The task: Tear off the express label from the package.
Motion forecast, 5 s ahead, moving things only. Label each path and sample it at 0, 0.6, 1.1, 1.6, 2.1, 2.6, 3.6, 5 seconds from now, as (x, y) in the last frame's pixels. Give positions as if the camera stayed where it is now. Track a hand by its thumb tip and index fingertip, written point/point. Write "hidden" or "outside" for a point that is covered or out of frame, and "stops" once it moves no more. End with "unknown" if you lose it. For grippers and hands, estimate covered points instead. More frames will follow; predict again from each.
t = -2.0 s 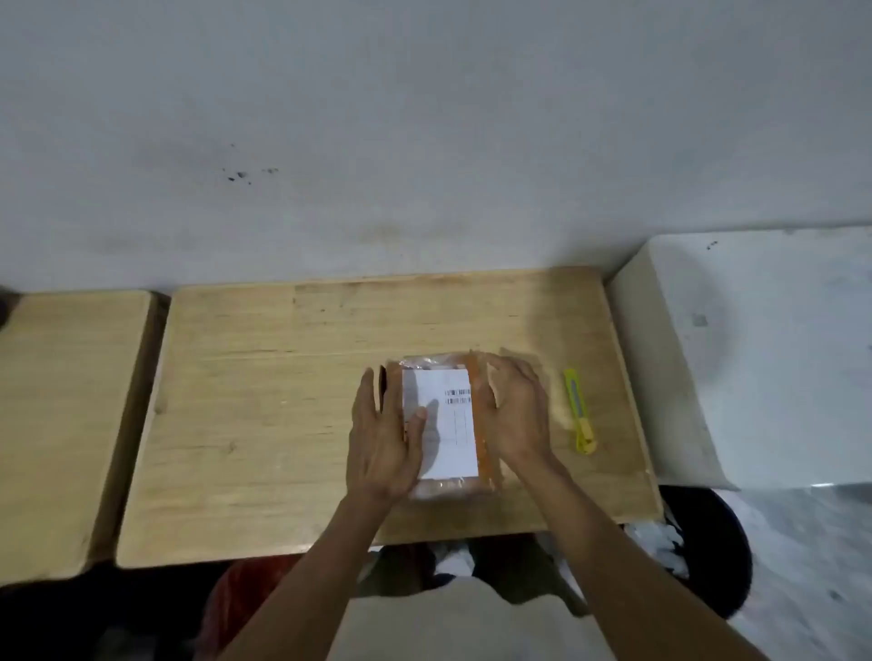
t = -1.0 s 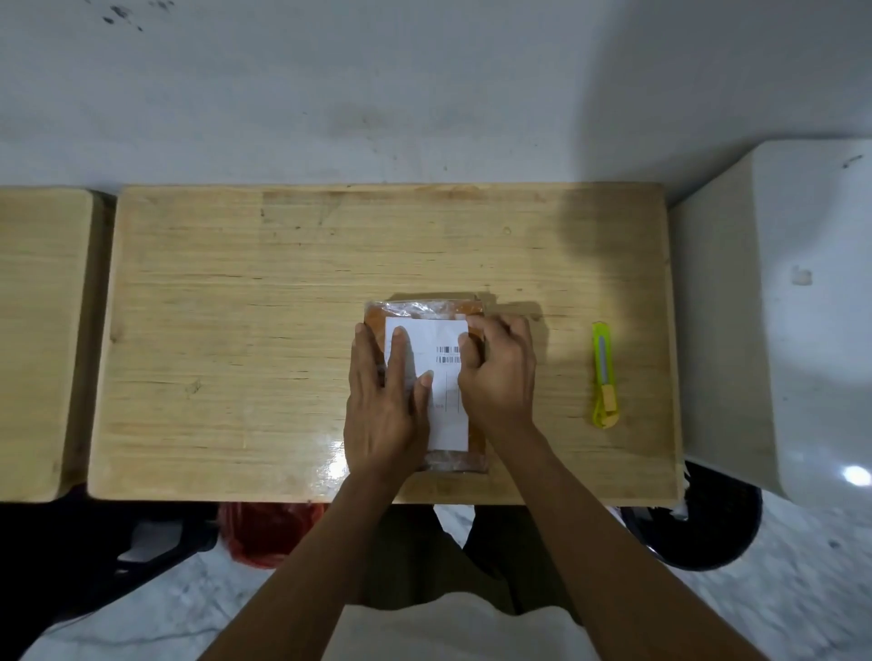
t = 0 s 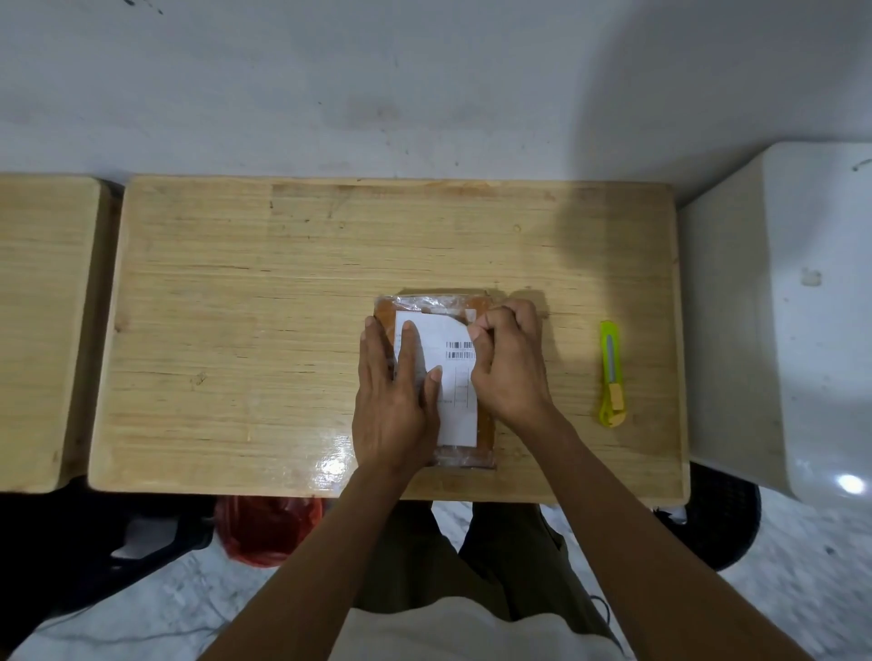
white paper shipping label: (436, 379) (438, 379) (437, 380) (438, 379) (444, 386) (448, 386) (441, 395) (472, 350)
left hand: (436, 369)/(403, 322) (436, 370)/(403, 323) (435, 370)/(401, 323) (435, 372)/(403, 325) (437, 374)/(398, 321) (439, 378)/(399, 322) (464, 454)/(386, 358) (465, 471)/(386, 361)
right hand: (479, 329)/(480, 329) (474, 335)/(467, 314) (470, 329)/(465, 315) (474, 341)/(461, 336) (466, 348)/(482, 371) (465, 347)/(462, 358) (474, 358)/(497, 374) (527, 337)/(511, 338)

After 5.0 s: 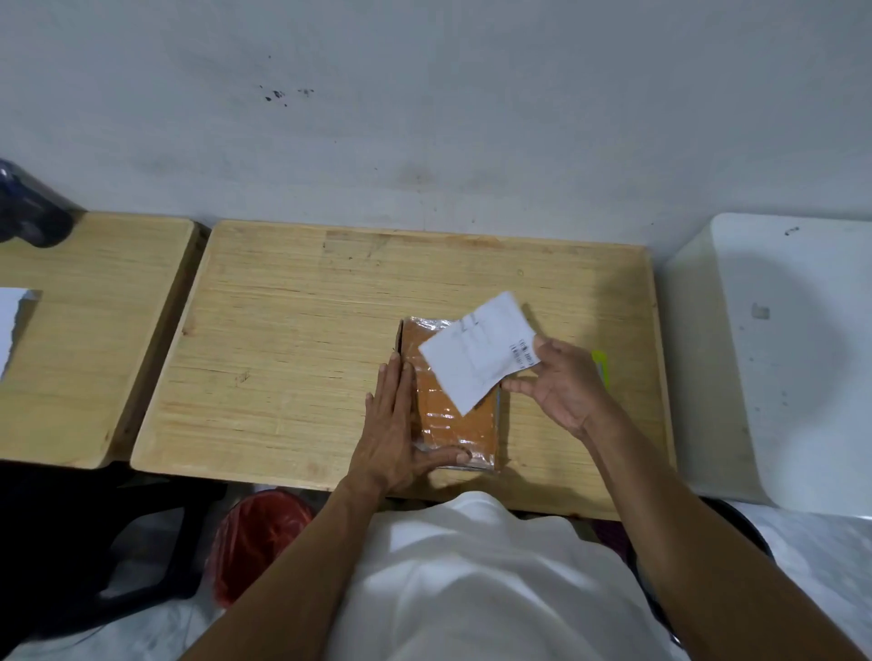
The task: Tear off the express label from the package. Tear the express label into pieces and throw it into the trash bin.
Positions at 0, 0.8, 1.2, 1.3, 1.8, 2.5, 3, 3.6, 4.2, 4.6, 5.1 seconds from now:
white paper shipping label: (480, 352) (477, 325) (487, 341) (486, 341) (485, 358) (508, 339) (481, 298) (503, 319) (466, 275) (540, 355) (815, 567)
torn white label piece with barcode: hidden hidden hidden hidden hidden hidden (603, 312) (532, 331) (652, 341) (652, 455) outside
left hand: (469, 455)/(407, 360) (454, 333)/(410, 295) (439, 325)/(448, 315) (450, 332)/(467, 325) (468, 344)/(463, 330) (492, 306)/(490, 309) (453, 272)/(461, 283) (503, 291)/(505, 295) (449, 244)/(452, 256) (532, 323)/(531, 336) (826, 540)/(811, 545)
right hand: (525, 343)/(512, 343) (541, 320)/(527, 328) (551, 345)/(549, 332) (549, 347)/(545, 328) (538, 361)/(540, 345) (535, 313)/(531, 319) (620, 270)/(614, 278) (523, 284)/(519, 291) (692, 305)/(678, 313) (687, 420)/(674, 433) outside

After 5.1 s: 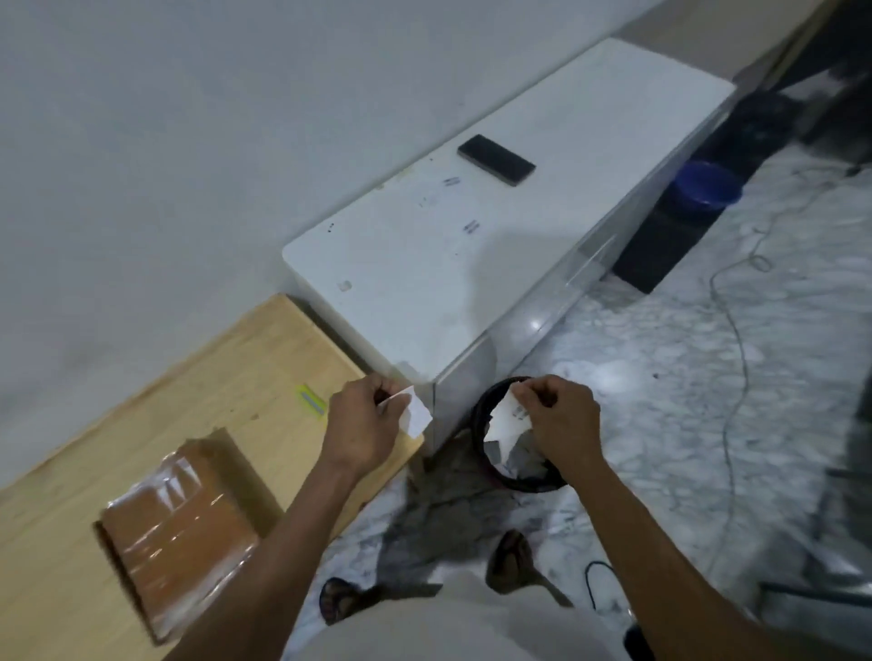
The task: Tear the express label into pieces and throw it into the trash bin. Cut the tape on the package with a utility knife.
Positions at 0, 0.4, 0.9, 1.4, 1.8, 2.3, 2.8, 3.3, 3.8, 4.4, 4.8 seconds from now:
brown taped cardboard box: (177, 540) (177, 540) (177, 540) (177, 540) (177, 540) (177, 540) (177, 540) (177, 540) (177, 540) (189, 525) (193, 525)
white paper shipping label: (413, 412) (570, 403) (553, 390) hidden hidden hidden hidden hidden hidden hidden hidden
torn white label piece with barcode: (508, 423) (643, 420) (595, 410) hidden hidden hidden hidden hidden hidden hidden hidden
yellow-green utility knife: (317, 403) (317, 403) (317, 403) (317, 403) (317, 403) (317, 403) (317, 403) (317, 403) (313, 398) (321, 408) (281, 410)
left hand: (405, 393)/(401, 403) (564, 391)/(565, 398) (558, 385)/(553, 389) (562, 385)/(541, 376) (578, 371)/(552, 363) (548, 395)/(517, 385) (322, 519)/(302, 504) (140, 634)/(142, 622) (175, 496)/(121, 504) (193, 489)/(133, 505) (193, 489)/(116, 512)
right hand: (518, 385)/(519, 394) (667, 394)/(660, 408) (611, 393)/(604, 402) (593, 389)/(606, 395) (625, 377)/(634, 383) (596, 380)/(595, 380) (387, 454)/(384, 447) (258, 491)/(263, 474) (294, 400)/(297, 380) (307, 412)/(310, 398) (262, 415)/(267, 408)

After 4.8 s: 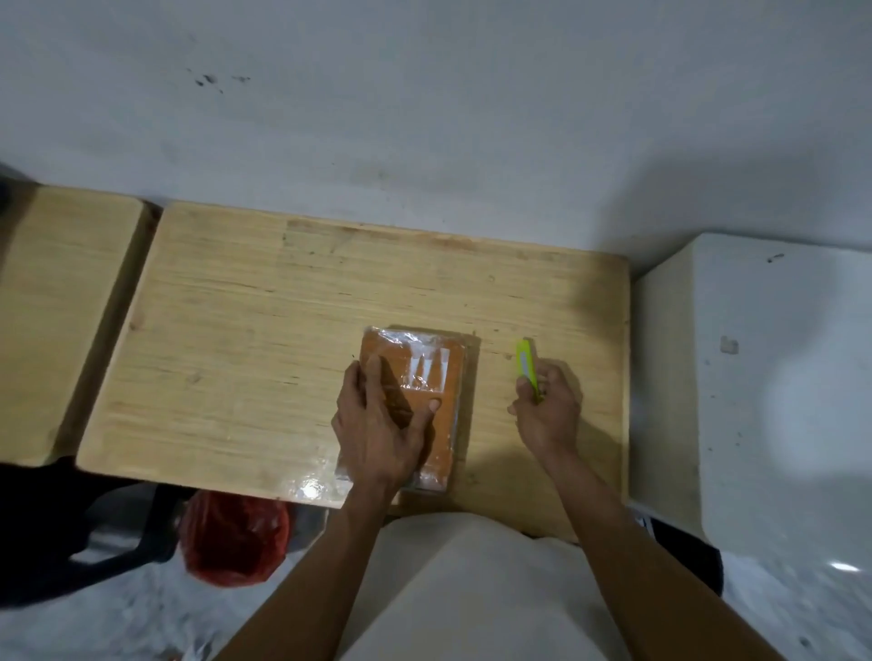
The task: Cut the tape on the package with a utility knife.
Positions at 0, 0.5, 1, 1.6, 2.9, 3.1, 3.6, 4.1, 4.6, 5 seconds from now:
yellow-green utility knife: (529, 375) (501, 349) (473, 331) (417, 328) (438, 334) (453, 337) (503, 342) (532, 353) (493, 406) (465, 448)
left hand: (437, 399)/(377, 352) (457, 413)/(378, 357) (455, 409)/(377, 362) (453, 406)/(376, 362) (453, 406)/(376, 362) (453, 406)/(376, 362) (450, 406)/(373, 363) (449, 407)/(375, 363) (425, 408)/(384, 347) (432, 391)/(421, 328)
right hand: (522, 377)/(528, 371) (492, 362)/(484, 348) (479, 344)/(465, 343) (427, 328)/(404, 309) (449, 339)/(422, 319) (462, 343)/(438, 321) (516, 349)/(491, 334) (537, 366)/(525, 342) (493, 420)/(486, 419) (449, 460)/(447, 465)

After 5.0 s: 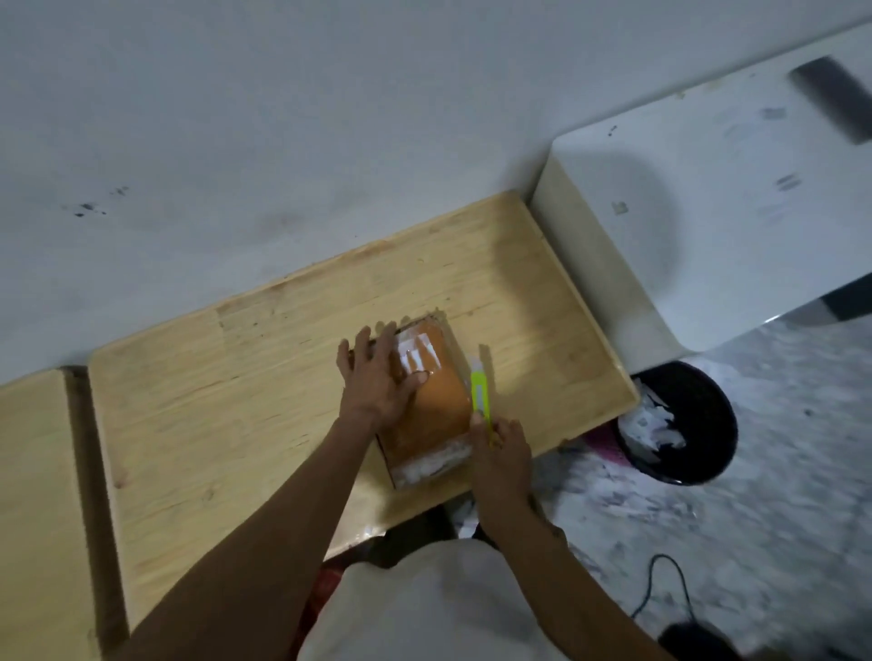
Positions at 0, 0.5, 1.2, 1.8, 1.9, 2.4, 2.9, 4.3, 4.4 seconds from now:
brown taped cardboard box: (418, 402) (409, 405) (405, 381) stops
yellow-green utility knife: (481, 402) (465, 369) (421, 307) (482, 333) (472, 327) (466, 331) (462, 327) (523, 388) (520, 369)
left hand: (428, 368)/(389, 327) (390, 403)/(354, 360) (399, 399)/(342, 383) (419, 367)/(371, 334) (419, 366)/(372, 334) (419, 368)/(375, 336) stops
right hand: (475, 410)/(475, 420) (461, 380)/(460, 394) (425, 315)/(432, 327) (487, 341)/(482, 311) (480, 342)/(475, 309) (473, 344)/(467, 309) (470, 360)/(470, 309) (524, 389)/(522, 393) (526, 370)/(519, 381)

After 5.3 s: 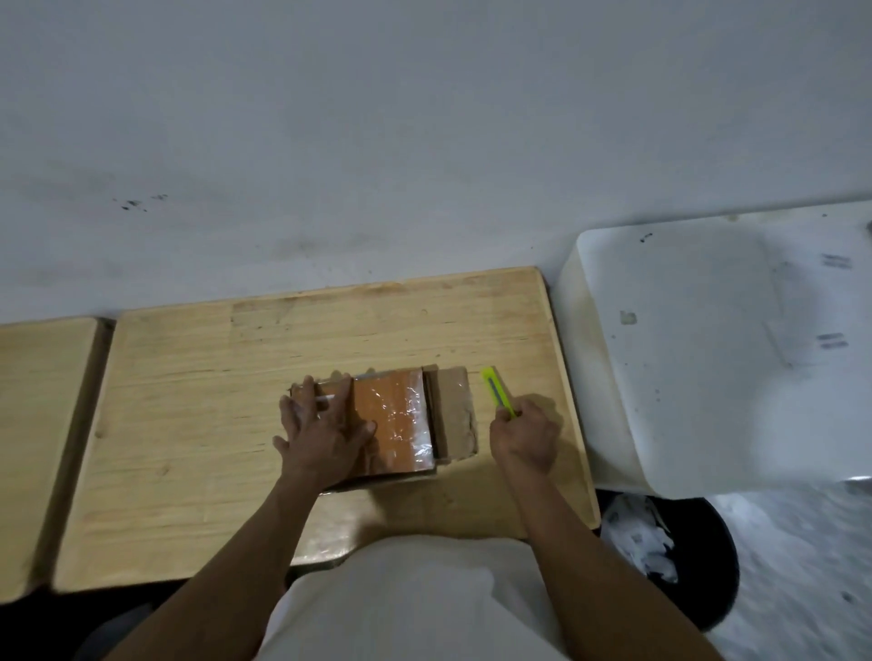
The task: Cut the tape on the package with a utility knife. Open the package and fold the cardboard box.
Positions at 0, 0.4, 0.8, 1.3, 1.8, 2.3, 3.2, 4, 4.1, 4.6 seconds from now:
brown taped cardboard box: (364, 427) (364, 427) (364, 426) (360, 432) (348, 416) (358, 391) (356, 418) (356, 439) stops
left hand: (370, 423)/(345, 375) (371, 422)/(345, 373) (359, 435)/(311, 390) (310, 441)/(287, 408) (265, 368)/(285, 379) (260, 318)/(298, 334) (345, 477)/(308, 424) (340, 496)/(309, 453) (327, 488)/(295, 452) (279, 465)/(242, 458)
right hand: (504, 409)/(506, 407) (496, 407)/(508, 413) (426, 416)/(442, 395) (417, 425)/(419, 416) (427, 360)/(415, 376) (424, 292)/(409, 312) (388, 457)/(409, 417) (407, 476)/(416, 436) (420, 470)/(427, 431) (458, 442)/(480, 421)

